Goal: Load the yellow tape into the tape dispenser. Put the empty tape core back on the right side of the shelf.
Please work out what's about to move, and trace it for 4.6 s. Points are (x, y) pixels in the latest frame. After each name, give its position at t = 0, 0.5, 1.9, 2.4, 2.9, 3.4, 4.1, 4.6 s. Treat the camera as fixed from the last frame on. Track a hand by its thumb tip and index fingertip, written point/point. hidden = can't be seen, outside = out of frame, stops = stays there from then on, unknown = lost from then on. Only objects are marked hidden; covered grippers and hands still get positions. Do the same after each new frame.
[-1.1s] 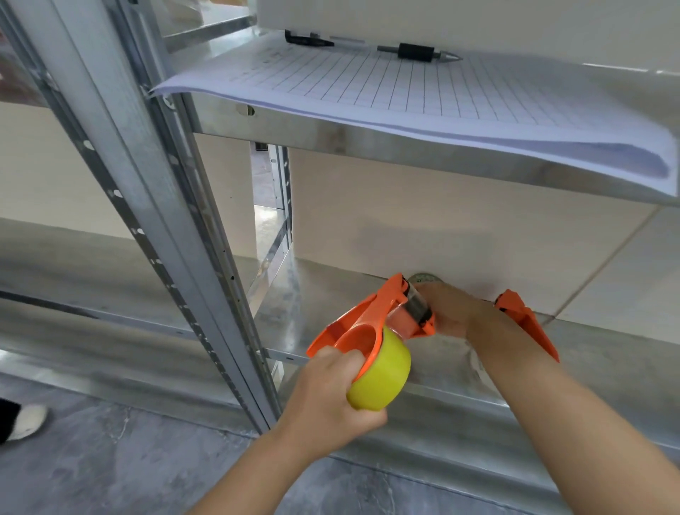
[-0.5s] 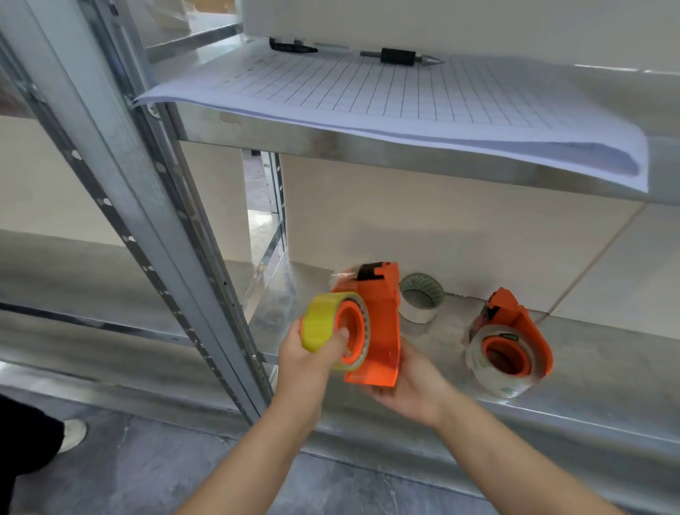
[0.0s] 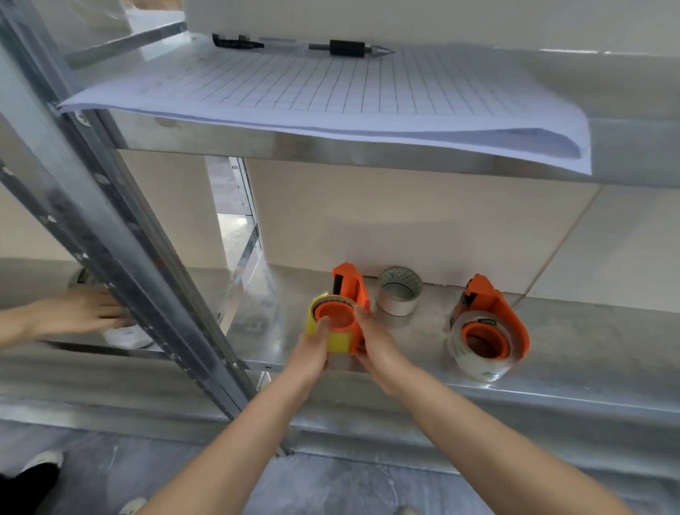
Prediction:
empty tape core with green-patterned inside: (398, 290) (398, 290) (409, 286) (427, 268) (503, 298) (611, 359) outside outside
left hand: (327, 315)/(338, 342) (323, 319)/(313, 329) (421, 303)/(394, 278) (440, 287)/(404, 252) (501, 329)/(484, 280) (590, 362)/(592, 334) outside outside
right hand: (356, 304)/(343, 305) (343, 318)/(346, 304) (409, 306)/(421, 283) (421, 298)/(447, 264) (491, 329)/(522, 296) (596, 372)/(665, 368) outside outside

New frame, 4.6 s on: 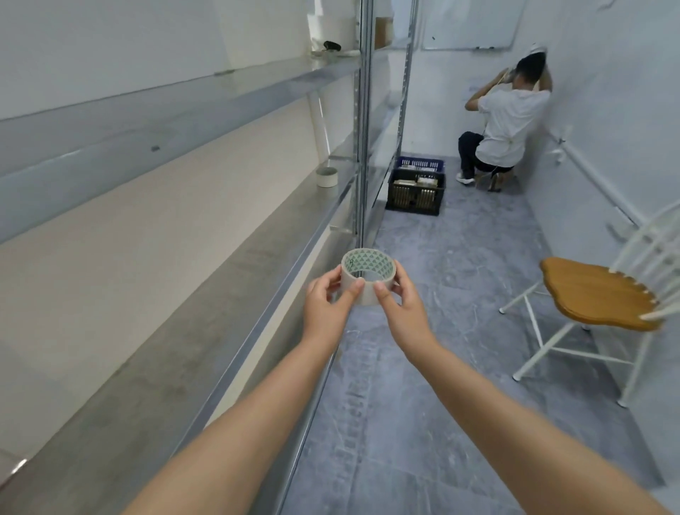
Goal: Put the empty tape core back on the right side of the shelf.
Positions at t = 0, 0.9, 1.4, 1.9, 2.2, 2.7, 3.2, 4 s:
empty tape core with green-patterned inside: (368, 275) (419, 195) (448, 168) (443, 158) (423, 145) (378, 134) (349, 142) (338, 162)
left hand: (361, 280)/(344, 266) (406, 191)/(403, 188) (439, 165)/(434, 162) (435, 159)/(428, 157) (416, 147)/(411, 144) (372, 137)/(365, 136) (348, 147)/(338, 147) (347, 163)/(331, 163)
right hand: (374, 281)/(384, 257) (422, 200)/(439, 187) (452, 173)/(458, 161) (447, 162)/(450, 150) (428, 149)/(428, 138) (383, 138)/(382, 124) (356, 143)/(348, 134) (343, 164)/(335, 161)

